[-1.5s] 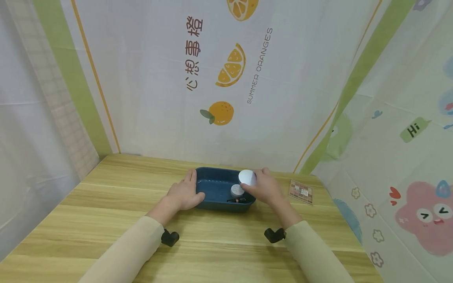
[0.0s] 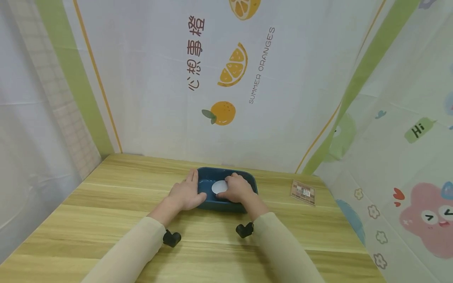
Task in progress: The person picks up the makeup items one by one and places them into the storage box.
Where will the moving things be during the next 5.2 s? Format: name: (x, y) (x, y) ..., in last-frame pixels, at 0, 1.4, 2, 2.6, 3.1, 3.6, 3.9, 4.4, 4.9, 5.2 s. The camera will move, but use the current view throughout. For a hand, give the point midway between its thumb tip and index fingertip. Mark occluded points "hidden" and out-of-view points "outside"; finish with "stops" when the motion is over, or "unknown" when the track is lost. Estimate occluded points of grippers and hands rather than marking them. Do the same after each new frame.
right hand: (218, 189) (211, 190) (213, 190) (218, 180) (248, 167) (278, 173) (290, 178) (299, 192) stops

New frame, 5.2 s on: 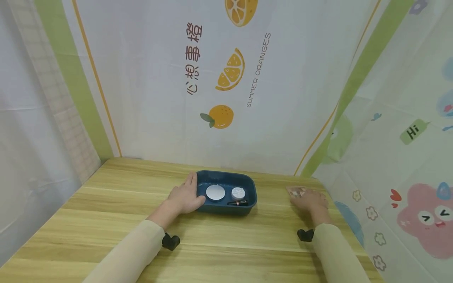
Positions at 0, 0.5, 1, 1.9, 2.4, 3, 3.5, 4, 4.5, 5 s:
square eyeshadow palette: (298, 193) (297, 194) (298, 194) (296, 195) (288, 188) (276, 179) (263, 175) (249, 177) (239, 184) (232, 189)
right hand: (297, 194) (300, 200) (301, 201) (299, 199) (289, 193) (277, 185) (266, 183) (255, 185) (245, 188) (238, 193)

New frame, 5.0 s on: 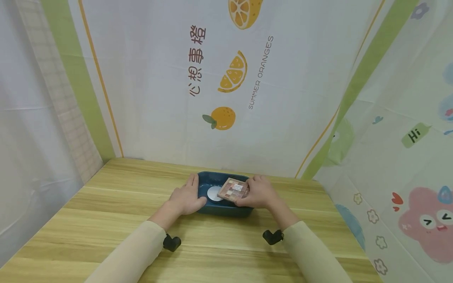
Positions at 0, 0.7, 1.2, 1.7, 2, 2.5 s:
right hand: (239, 195) (233, 195) (228, 196) (229, 197) stops

